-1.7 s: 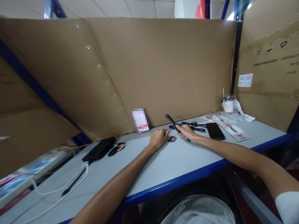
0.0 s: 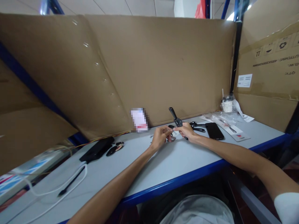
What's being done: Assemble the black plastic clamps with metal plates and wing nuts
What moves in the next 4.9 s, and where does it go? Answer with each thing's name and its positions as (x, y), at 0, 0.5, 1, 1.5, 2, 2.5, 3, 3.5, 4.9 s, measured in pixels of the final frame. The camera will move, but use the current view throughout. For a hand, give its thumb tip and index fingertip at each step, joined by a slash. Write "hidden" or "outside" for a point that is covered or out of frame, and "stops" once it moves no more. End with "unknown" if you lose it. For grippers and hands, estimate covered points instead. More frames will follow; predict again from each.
long black plastic clamp body: (178, 123) (180, 123) (181, 121) (179, 123) (179, 123) (177, 125) (177, 127) (174, 129) (174, 128)

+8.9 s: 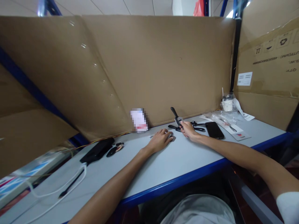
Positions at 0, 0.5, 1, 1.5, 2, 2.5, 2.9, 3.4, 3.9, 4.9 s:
long black plastic clamp body: (178, 121) (178, 121) (177, 122) (177, 123) (177, 123) (177, 123) (177, 123) (168, 127) (169, 127) (169, 139)
small black plastic clamp piece: (153, 147) (153, 147) (153, 147) (162, 151) (165, 140) (166, 140) (165, 128) (172, 127) (172, 128) (170, 136)
left hand: (173, 137)/(172, 134) (173, 139)/(167, 137) (161, 143)/(160, 143) (160, 152)/(159, 148) (163, 141)/(165, 140) (164, 140)/(165, 137) (168, 130)/(163, 131) (169, 130)/(172, 128) (169, 129)/(170, 130) (171, 135)/(167, 136)
right hand: (182, 121)/(181, 127) (180, 122)/(180, 127) (179, 123)/(179, 129) (179, 123)/(179, 129) (178, 123)/(179, 129) (179, 123)/(179, 129) (178, 123)/(179, 130) (171, 128)/(174, 135) (173, 128)/(174, 135) (170, 137)/(175, 143)

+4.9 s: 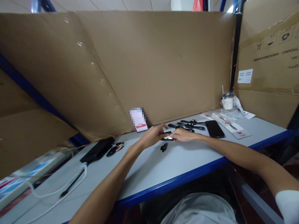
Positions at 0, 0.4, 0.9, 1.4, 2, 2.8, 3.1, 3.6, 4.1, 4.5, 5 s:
long black plastic clamp body: (169, 138) (168, 139) (170, 130) (169, 131) (169, 127) stops
small black plastic clamp piece: (168, 136) (168, 136) (170, 129) (170, 130) (171, 125) stops
left hand: (171, 134)/(166, 135) (171, 136)/(163, 141) (170, 127)/(168, 125) (166, 126)/(167, 127) (170, 123)/(171, 131) (165, 124)/(164, 125) (169, 129)/(171, 129) (159, 120)/(159, 122) (171, 125)/(165, 127) (171, 125)/(166, 129) (171, 125)/(168, 131)
right hand: (170, 136)/(175, 142) (168, 137)/(174, 143) (172, 128)/(174, 136) (173, 129)/(175, 136) (173, 126)/(174, 132) (172, 129)/(174, 134) (171, 130)/(172, 135) (173, 129)/(176, 133) (174, 126)/(176, 132) (173, 128)/(175, 133) (170, 128)/(173, 134)

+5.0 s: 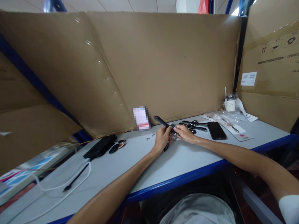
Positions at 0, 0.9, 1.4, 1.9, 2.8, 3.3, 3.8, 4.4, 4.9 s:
long black plastic clamp body: (171, 128) (171, 128) (176, 122) (175, 125) (174, 126) (173, 131) (173, 132) (173, 129) (173, 129)
small black plastic clamp piece: (173, 127) (173, 127) (178, 121) (176, 124) (175, 126) (174, 131) (174, 132) (174, 129) (174, 129)
small metal wing nut: (153, 134) (153, 134) (153, 134) (153, 135) (158, 125) hidden hidden (170, 128) (167, 127)
left hand: (174, 125)/(170, 131) (173, 125)/(170, 131) (155, 119)/(155, 123) (153, 136)/(151, 136) (160, 127)/(160, 128) (173, 134)/(171, 134) (171, 133)/(170, 135) (174, 128)/(171, 131) (169, 126)/(167, 126)
right hand: (172, 127)/(175, 134) (174, 126)/(176, 134) (180, 120)/(180, 128) (179, 124)/(179, 130) (179, 126)/(178, 132) (176, 130)/(176, 133) (176, 131)/(176, 133) (177, 128)/(177, 133) (177, 128)/(177, 133)

